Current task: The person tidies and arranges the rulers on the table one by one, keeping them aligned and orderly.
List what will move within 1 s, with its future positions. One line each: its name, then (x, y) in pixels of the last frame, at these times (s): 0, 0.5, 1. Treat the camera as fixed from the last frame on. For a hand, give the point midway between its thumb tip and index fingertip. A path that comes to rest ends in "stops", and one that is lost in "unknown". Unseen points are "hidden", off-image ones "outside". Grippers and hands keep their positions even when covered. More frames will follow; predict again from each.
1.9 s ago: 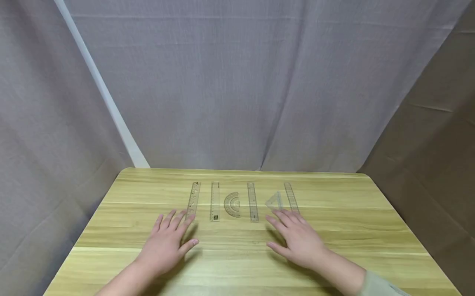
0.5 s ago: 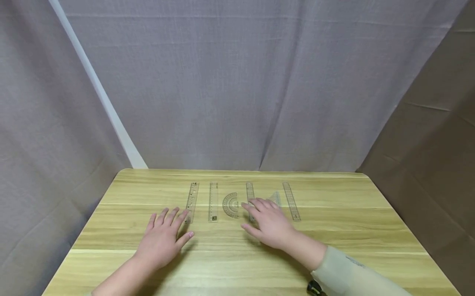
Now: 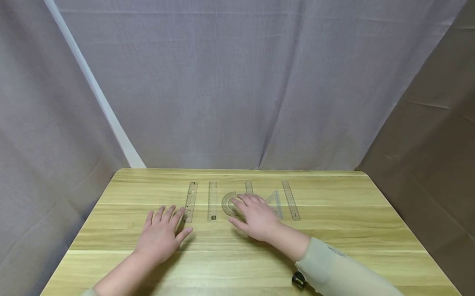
right hand: (238, 208) (234, 201) (224, 197)

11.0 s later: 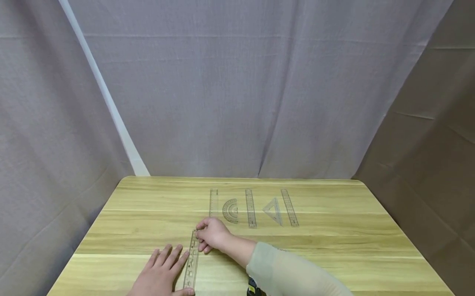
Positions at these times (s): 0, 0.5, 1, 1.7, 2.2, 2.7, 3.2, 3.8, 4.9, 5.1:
left hand: (200, 267) (201, 268) (198, 268) (197, 268) (197, 268) (197, 268) (197, 268) (197, 263) (208, 238) (208, 236)
right hand: (204, 232) (204, 232) (203, 232) (204, 232) (205, 232) (206, 231) (206, 231) (205, 230) (226, 220) (233, 219)

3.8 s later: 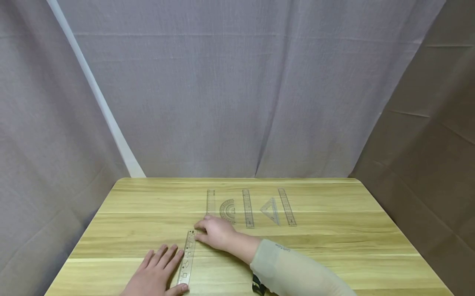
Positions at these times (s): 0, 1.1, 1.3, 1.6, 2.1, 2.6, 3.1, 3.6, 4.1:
left hand: (194, 265) (205, 239) (206, 237) (206, 236) (204, 236) (204, 235) (205, 234) (208, 231) (210, 227)
right hand: (203, 231) (223, 221) (231, 220) (240, 221) (253, 224) (259, 224) (260, 223) (257, 216) (252, 211)

